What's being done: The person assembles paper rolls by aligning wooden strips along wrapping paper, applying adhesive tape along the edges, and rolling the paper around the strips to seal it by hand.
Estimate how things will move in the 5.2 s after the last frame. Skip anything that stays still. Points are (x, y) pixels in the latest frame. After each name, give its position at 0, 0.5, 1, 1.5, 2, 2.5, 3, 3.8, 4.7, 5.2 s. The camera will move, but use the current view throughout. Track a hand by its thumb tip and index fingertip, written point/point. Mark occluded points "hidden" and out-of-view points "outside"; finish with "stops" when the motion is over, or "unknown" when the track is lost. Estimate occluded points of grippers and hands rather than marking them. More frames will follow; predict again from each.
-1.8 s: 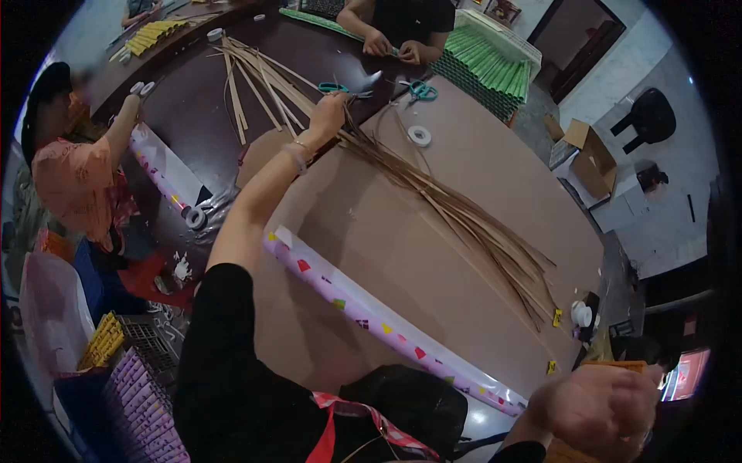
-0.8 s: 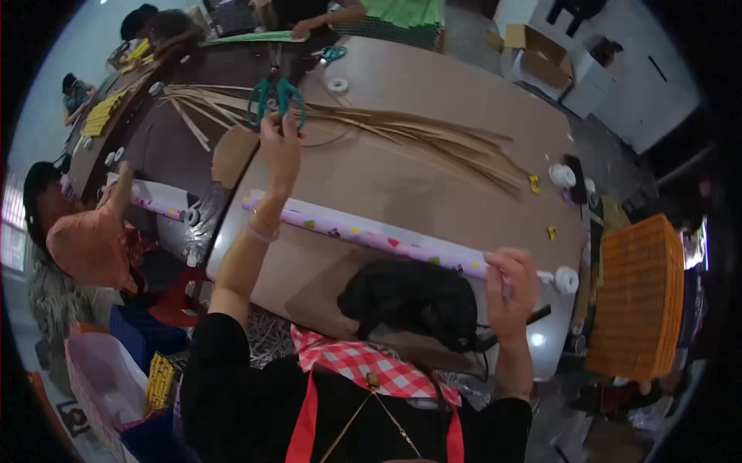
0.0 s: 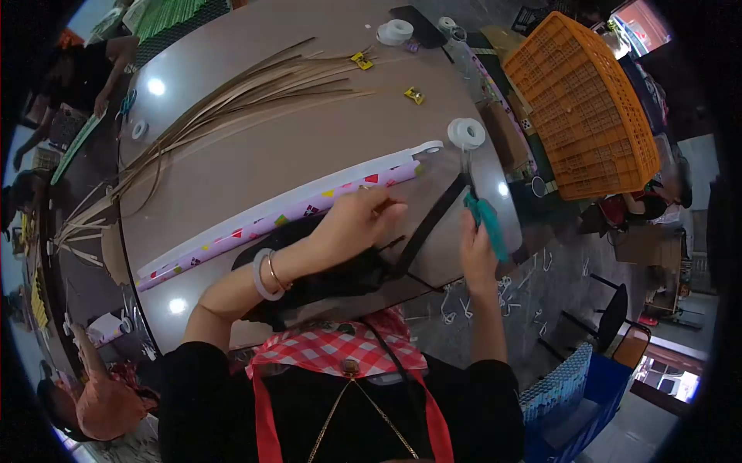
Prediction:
teal-handled scissors: (478, 208) (435, 204) (459, 190) (453, 176) (447, 165) (445, 164) (443, 173) (441, 183) (468, 177) (449, 197)
small white tape roll: (432, 147) (432, 147) (436, 147) (422, 143) (414, 142) (413, 142) (411, 143) (403, 140) (405, 114) (401, 118)
left hand: (404, 223)/(404, 218) (436, 213)/(423, 223) (437, 151)/(426, 140) (413, 146)/(414, 144) (406, 144)/(407, 144) (405, 146)/(407, 146) (405, 149)/(406, 148) (398, 144)/(399, 145) (401, 135)/(397, 125) (185, 261)/(180, 248)
right hand: (464, 216)/(473, 199) (430, 233)/(448, 189) (467, 202)/(458, 182) (463, 183)/(452, 173) (462, 176)/(453, 160) (454, 177)/(448, 158) (451, 186)/(442, 160) (446, 191)/(440, 167) (478, 186)/(475, 164) (365, 201)/(346, 182)

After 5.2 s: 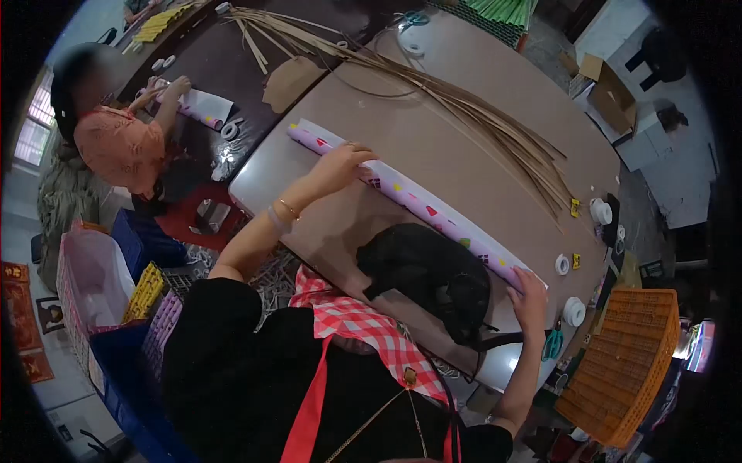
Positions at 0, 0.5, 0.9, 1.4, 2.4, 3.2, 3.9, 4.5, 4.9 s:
purple patterned wrapping paper roll: (423, 206) (435, 213) (434, 211) (434, 211) (425, 210) (420, 201) (417, 197) (407, 194) (406, 194)
left hand: (369, 172)/(379, 161) (373, 189)/(383, 174) (345, 136)/(348, 126) (313, 114)/(316, 112) (319, 132)/(322, 135) stops
right hand: (512, 290)/(518, 269) (527, 305)/(534, 286) (445, 182)/(445, 177) (331, 129)/(339, 130) (324, 129)/(330, 128) (325, 131)/(332, 131) (331, 132)/(338, 133) (325, 133)/(333, 132) (334, 134)/(342, 134)

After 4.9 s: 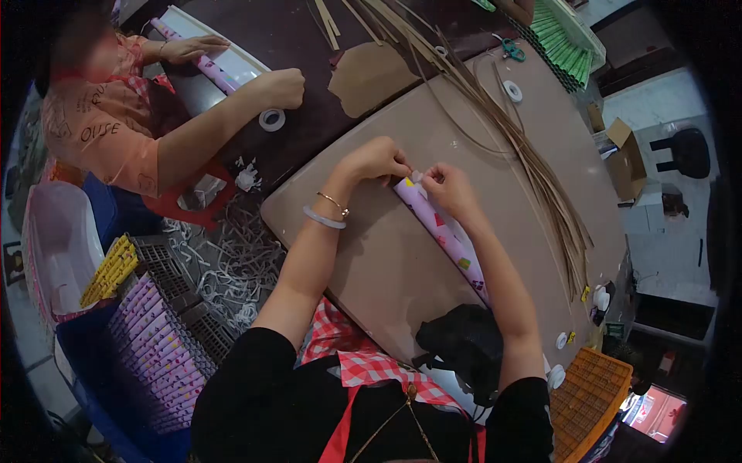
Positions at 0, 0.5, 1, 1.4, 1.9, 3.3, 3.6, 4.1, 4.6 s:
purple patterned wrapping paper roll: (464, 255) (476, 270) (492, 289) (500, 305) stops
thin wooden strip: hidden hidden hidden hidden (547, 244) (473, 406) (474, 403) (475, 392) (470, 373)
white tape backing strip: (417, 177) (479, 242) (538, 340) (512, 299) stops
left hand: (408, 175)/(406, 176) (407, 175)/(404, 176) (405, 170)/(404, 170) (463, 127)/(472, 121) (529, 164)/(539, 162) (459, 411)/(447, 404) (429, 371)/(424, 366) (427, 345)/(418, 341) (422, 313)/(405, 324)
right hand: (425, 181)/(430, 181) (481, 244)/(482, 244) (538, 336)/(537, 336) (545, 373)/(545, 369) (550, 385)/(553, 379) (484, 410)/(478, 408) (484, 405)/(479, 410) (481, 391)/(475, 399) (476, 376)/(468, 379)

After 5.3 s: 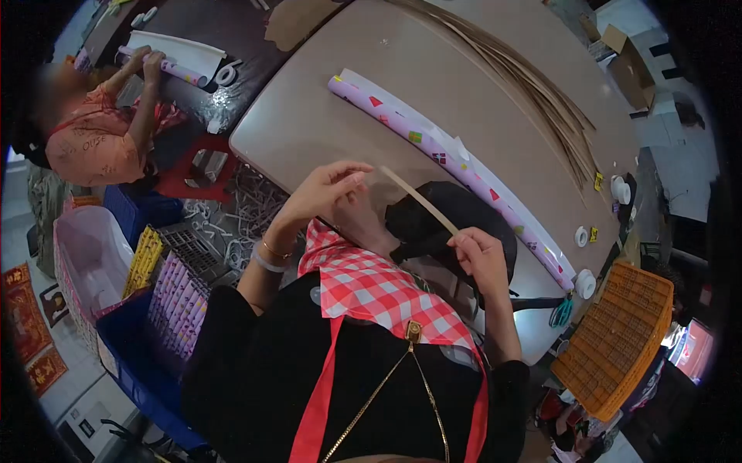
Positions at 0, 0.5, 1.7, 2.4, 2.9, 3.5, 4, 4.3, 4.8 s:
thin wooden strip: (448, 225) (456, 229) (442, 212) (436, 190) (436, 149) stops
left hand: (361, 179)/(366, 184) (374, 157)/(380, 153) (349, 140)/(347, 143) (328, 106)/(329, 106) (333, 82)/(331, 81) (340, 86)/(336, 82) stops
right hand: (458, 238)/(451, 246) (465, 242)/(456, 249) (450, 222)/(443, 231) (447, 199)/(439, 201) (428, 140)/(419, 131) (435, 145)/(426, 138) stops

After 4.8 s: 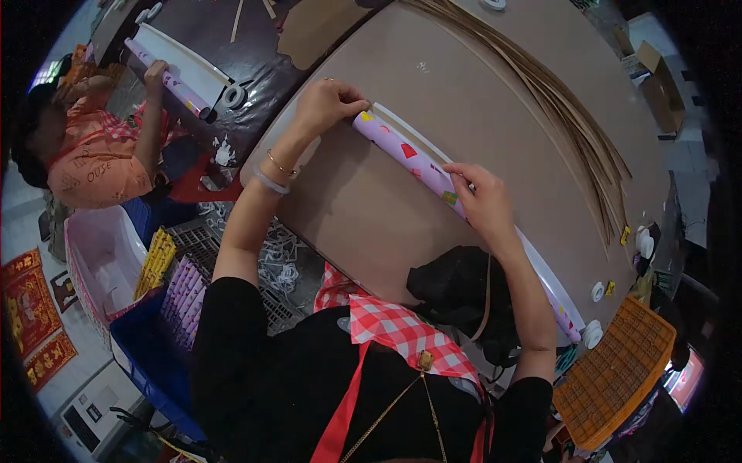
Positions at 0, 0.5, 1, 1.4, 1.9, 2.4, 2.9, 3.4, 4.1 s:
thin wooden strip: (463, 177) (463, 177) (477, 190) (474, 191) (474, 192) (474, 192) (474, 190) (472, 187) (471, 180)
left hand: (366, 105)/(358, 100) (365, 103)/(358, 99) (365, 104)/(358, 100) (364, 102)/(356, 98) (364, 102)/(355, 100) (364, 102)/(355, 100) (365, 103)/(356, 100) (361, 102)/(354, 91) (416, 136)/(412, 125)
right hand: (456, 176)/(450, 169) (456, 175)/(450, 167) (477, 189)/(470, 182) (485, 196)/(475, 192) (485, 196)/(476, 192) (482, 196)/(473, 193) (481, 194)/(474, 194) (469, 183)/(472, 185) (463, 173)/(471, 173)

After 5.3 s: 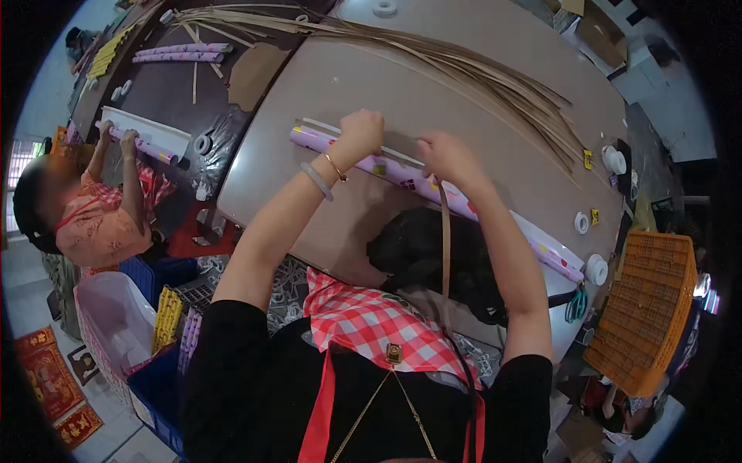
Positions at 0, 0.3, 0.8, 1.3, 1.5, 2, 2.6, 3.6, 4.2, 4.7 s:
thin wooden strip: (438, 182) (439, 185) (446, 191) (457, 190) (454, 186) (463, 201) (468, 202) (466, 201) (445, 188) (457, 193)
white tape backing strip: (415, 161) (433, 170) (555, 232) (569, 231) stops
right hand: (421, 149)/(421, 146) (441, 179)/(439, 171) (574, 248)/(577, 250) (470, 196)/(477, 189) (456, 188)/(462, 182) (487, 215)/(487, 216) (500, 221)/(506, 217) (499, 219)/(505, 216) (447, 186)/(452, 179) (473, 202)/(482, 194)

